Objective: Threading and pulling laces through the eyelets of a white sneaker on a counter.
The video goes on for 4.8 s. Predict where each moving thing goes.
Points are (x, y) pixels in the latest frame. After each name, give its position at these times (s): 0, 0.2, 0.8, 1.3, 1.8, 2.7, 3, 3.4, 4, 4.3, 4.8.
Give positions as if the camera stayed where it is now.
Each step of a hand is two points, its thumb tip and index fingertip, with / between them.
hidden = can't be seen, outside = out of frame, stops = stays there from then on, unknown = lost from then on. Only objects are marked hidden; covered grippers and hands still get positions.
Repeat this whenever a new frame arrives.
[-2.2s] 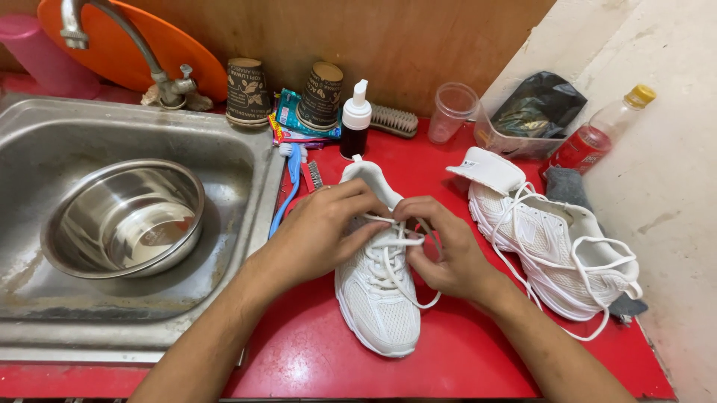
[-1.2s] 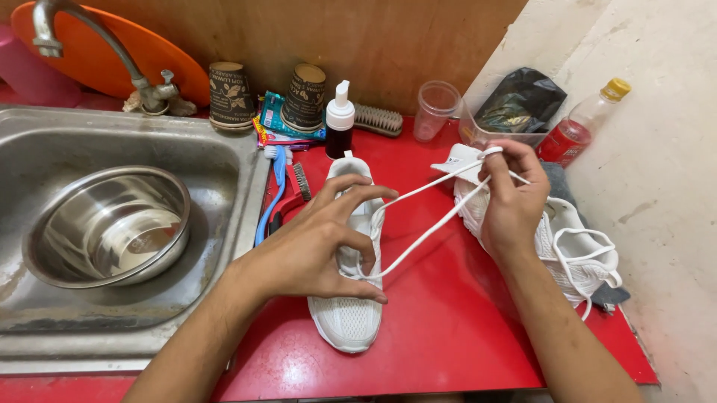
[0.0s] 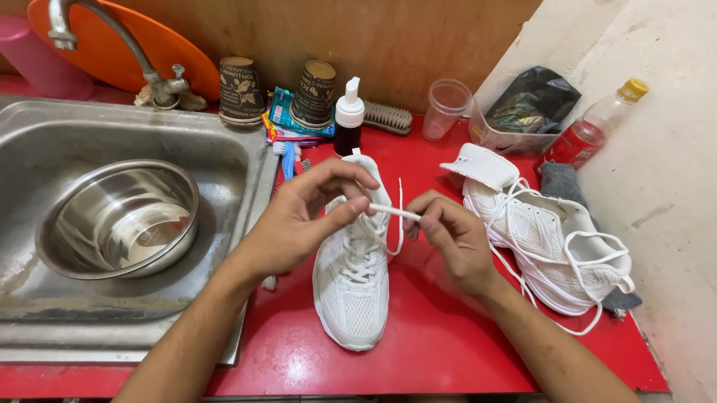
white shoelace: (375, 222) (373, 205) (374, 232) (351, 229) (359, 244) (379, 250) stops
left hand: (364, 204)/(373, 187) (325, 168)/(335, 151) (382, 221)/(393, 214) (334, 173)/(344, 172) (348, 215)/(363, 211) (374, 227)/(381, 228) (369, 224)/(376, 224) (375, 222)/(386, 222) (375, 219)/(378, 223) (374, 220)/(376, 224) (371, 227)/(379, 224)
right hand: (425, 219)/(422, 240) (456, 199)/(450, 219) (418, 218)/(391, 229) (383, 237)/(370, 230) (383, 233)/(374, 231) (384, 231)/(380, 220) (382, 229)/(380, 218) (383, 230)/(381, 218) (382, 231)/(379, 220) (382, 232)/(378, 221) (382, 231)/(381, 213)

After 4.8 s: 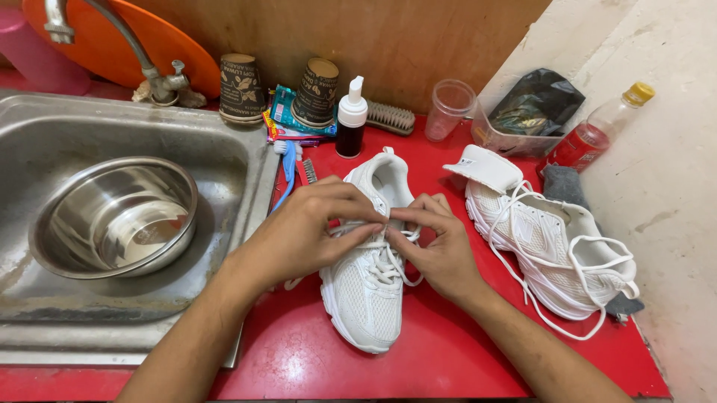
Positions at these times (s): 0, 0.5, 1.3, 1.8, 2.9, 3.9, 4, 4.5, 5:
white sneaker: (367, 257) (369, 258) (355, 262) (356, 263) (360, 262) (351, 262) (351, 264) (364, 263) (361, 264)
white shoelace: (383, 250) (386, 249) (378, 230) (380, 227) (380, 226) (377, 229) (377, 234) (386, 248) (384, 249)
left hand: (375, 229)/(384, 226) (375, 215)/(402, 207) (337, 233)/(362, 221) (357, 241)/(351, 240) (359, 260)/(365, 218) (328, 216)/(339, 217) (338, 214)/(344, 215) (374, 224)/(388, 220) (379, 228)/(390, 215)
right hand: (385, 233)/(384, 215) (386, 230)/(385, 222) (444, 184)/(445, 180) (442, 205)/(459, 225) (524, 143)/(512, 170) (484, 157)/(481, 153) (448, 179)/(449, 178) (407, 216)/(408, 200) (405, 218)/(404, 205)

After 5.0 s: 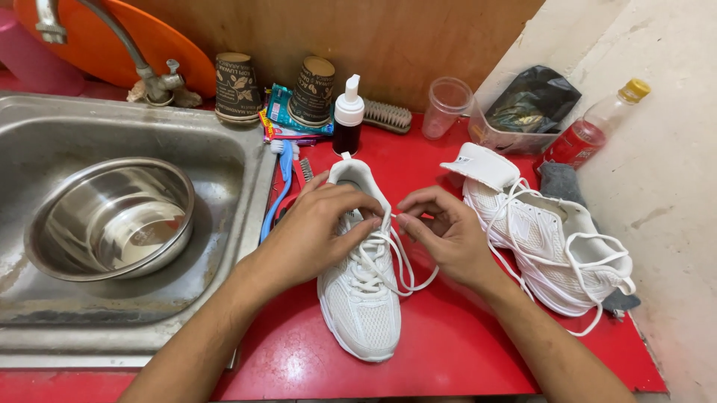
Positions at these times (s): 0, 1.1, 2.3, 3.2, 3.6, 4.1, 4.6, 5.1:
white shoelace: (381, 249) (366, 230) (370, 242) (377, 231) (382, 216) (364, 229) (363, 229) (376, 235)
left hand: (375, 227)/(386, 215) (309, 146)/(303, 131) (362, 211)/(364, 211) (373, 287)/(388, 254) (343, 183)/(345, 201) (163, 98)/(220, 77) (321, 160)/(338, 155) (351, 211)/(359, 201)
right hand: (401, 217)/(400, 204) (394, 227)/(377, 209) (391, 240)/(395, 238) (406, 215)/(399, 173) (542, 148)/(501, 136) (493, 183)/(492, 154) (398, 218)/(385, 212) (394, 219)/(382, 214)

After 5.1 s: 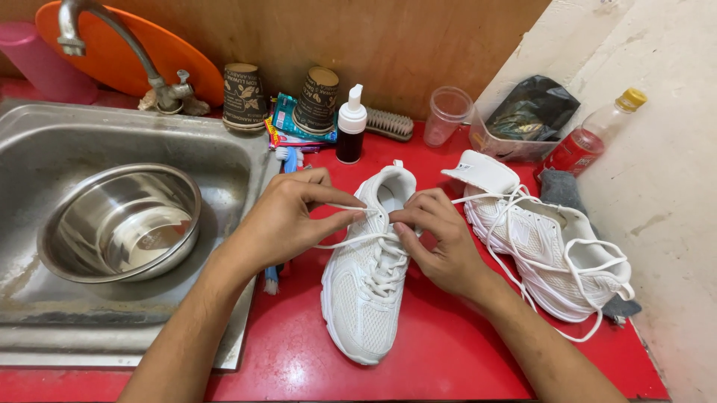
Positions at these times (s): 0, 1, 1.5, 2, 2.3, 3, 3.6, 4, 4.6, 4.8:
white sneaker: (369, 266) (369, 265) (370, 264) (370, 267) (367, 268) (364, 267) (366, 270) (369, 274) (380, 284) (386, 287)
white shoelace: (379, 238) (386, 244) (387, 243) (387, 246) (383, 233) (380, 234) (381, 229) (391, 223) (387, 238) (393, 243)
left hand: (355, 215)/(363, 205) (376, 218)/(376, 219) (383, 224)/(383, 221) (376, 213)/(389, 208) (357, 210)/(380, 210) (364, 230)/(373, 224) (380, 259)/(352, 245) (378, 258)/(378, 216) (370, 216)/(356, 235) (385, 250)/(372, 255)
right hand: (397, 223)/(384, 218) (390, 230)/(384, 214) (389, 229)/(383, 214) (390, 224)/(387, 218) (448, 179)/(446, 179) (409, 209)/(414, 218) (439, 182)/(441, 211) (489, 162)/(472, 180) (408, 219)/(401, 226) (401, 232)/(406, 235)

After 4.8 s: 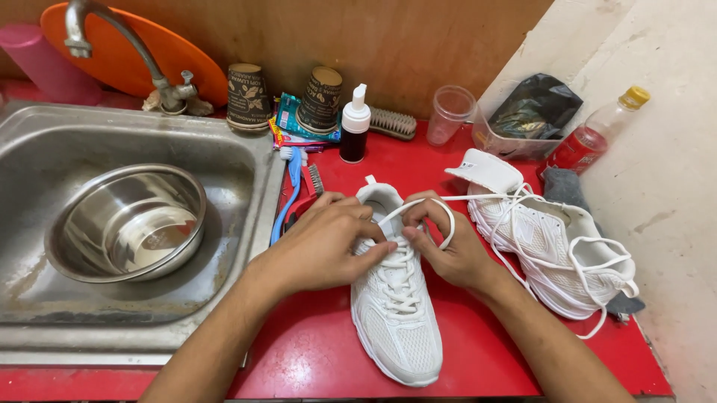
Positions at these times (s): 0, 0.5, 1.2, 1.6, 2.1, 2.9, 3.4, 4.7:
white sneaker: (391, 284) (387, 283) (384, 283) (364, 256) stops
white shoelace: (398, 241) (389, 246) (389, 246) (375, 231) stops
left hand: (389, 247)/(376, 253) (375, 246)/(371, 253) (383, 232)/(388, 239) (371, 210)/(374, 214) (371, 209)/(379, 183) (361, 256)/(357, 251) (358, 255)/(362, 250) (362, 240)/(358, 235)
right hand: (405, 230)/(410, 232) (392, 234)/(386, 224) (407, 223)/(396, 214) (405, 226)/(409, 208) (386, 251)/(391, 245) (389, 248)/(387, 235) (385, 242)/(380, 237) (394, 229)/(385, 227)

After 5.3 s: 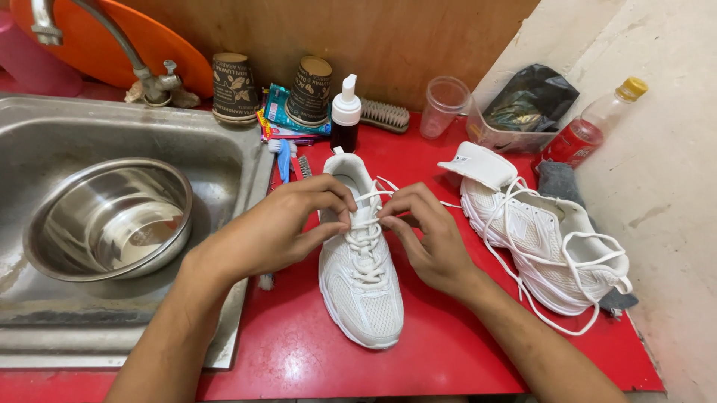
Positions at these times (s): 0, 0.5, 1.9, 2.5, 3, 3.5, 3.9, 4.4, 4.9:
white sneaker: (357, 253) (358, 252) (350, 257) (352, 255) (354, 259) (369, 249) (371, 245) (345, 197) (347, 219)
white shoelace: (365, 232) (361, 224) (358, 230) (357, 227) (361, 235) (368, 221) (368, 219) (353, 186) (345, 201)
left hand: (346, 226)/(347, 224) (340, 174)/(343, 176) (372, 194)/(381, 177) (356, 197)/(359, 158) (348, 220)/(369, 181) (359, 204)/(364, 159) (357, 193)/(363, 155) (333, 171)/(333, 138) (328, 169)/(323, 130)
right hand: (389, 214)/(380, 213) (389, 210)/(373, 185) (383, 217)/(378, 189) (373, 228)/(357, 200) (389, 214)/(371, 199) (393, 222)/(388, 189) (394, 213)/(387, 188) (405, 236)/(384, 177) (386, 275)/(381, 211)

